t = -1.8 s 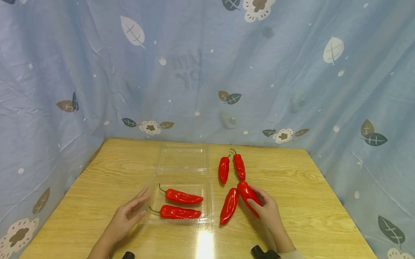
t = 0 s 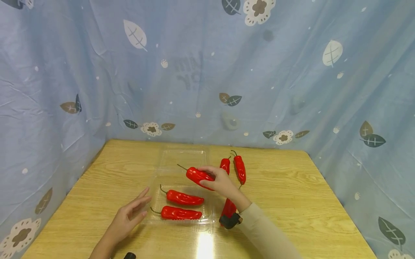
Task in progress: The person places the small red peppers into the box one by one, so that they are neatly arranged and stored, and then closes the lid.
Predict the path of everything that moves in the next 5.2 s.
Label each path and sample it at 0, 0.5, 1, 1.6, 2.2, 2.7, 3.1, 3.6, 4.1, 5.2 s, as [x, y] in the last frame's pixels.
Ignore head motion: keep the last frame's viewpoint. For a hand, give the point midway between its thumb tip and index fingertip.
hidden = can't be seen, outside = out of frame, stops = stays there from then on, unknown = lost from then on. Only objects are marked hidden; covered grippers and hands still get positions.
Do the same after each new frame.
red pepper: [202, 178] [191, 182] [189, 185] [187, 188] stops
right hand: [199, 176] [188, 181] [185, 184] [182, 188] [181, 189] [181, 188] [182, 184] [184, 179] [199, 177] [230, 192]

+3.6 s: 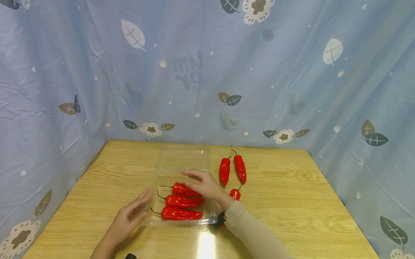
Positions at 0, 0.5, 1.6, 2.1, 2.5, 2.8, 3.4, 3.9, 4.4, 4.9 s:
red pepper: [231, 202] [231, 202] [231, 202] [232, 205] [232, 205] [233, 206] [234, 206] [233, 203] [229, 198] [215, 191]
right hand: [184, 179] [199, 178] [230, 192] [230, 198] [231, 199] [231, 199] [232, 200] [232, 199] [228, 194] [213, 187]

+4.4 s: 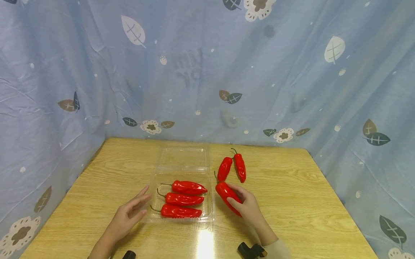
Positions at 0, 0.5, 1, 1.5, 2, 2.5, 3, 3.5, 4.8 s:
red pepper: [228, 197] [214, 189] [198, 190] [182, 199] [178, 207] [179, 208] [179, 208] [181, 207] [184, 202]
right hand: [227, 192] [212, 186] [194, 187] [178, 196] [174, 206] [176, 207] [176, 206] [176, 204] [196, 185]

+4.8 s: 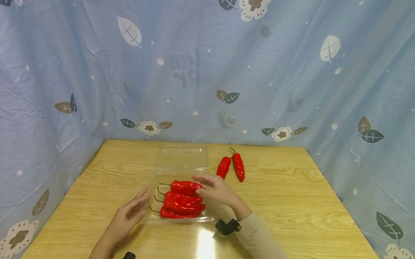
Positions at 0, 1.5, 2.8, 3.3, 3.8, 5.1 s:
right hand: [194, 185] [238, 162] [240, 163] [242, 163] [243, 163] [232, 164]

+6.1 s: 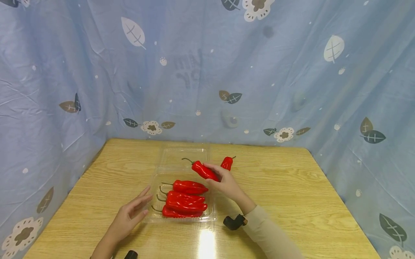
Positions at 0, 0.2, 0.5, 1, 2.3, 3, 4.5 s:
red pepper: [206, 172] [199, 174] [192, 180] [187, 189] stops
right hand: [206, 174] [199, 176] [190, 182] [184, 191] [182, 192] [189, 183] [227, 164]

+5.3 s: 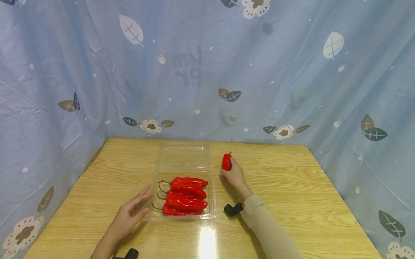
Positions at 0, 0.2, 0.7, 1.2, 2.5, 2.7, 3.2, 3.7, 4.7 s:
red pepper: [226, 164] [227, 164] [228, 163] [223, 160] [191, 174] [189, 176] stops
right hand: [227, 164] [229, 165] [230, 164] [224, 160] [191, 175] [189, 176] [186, 177] [185, 176] [201, 163]

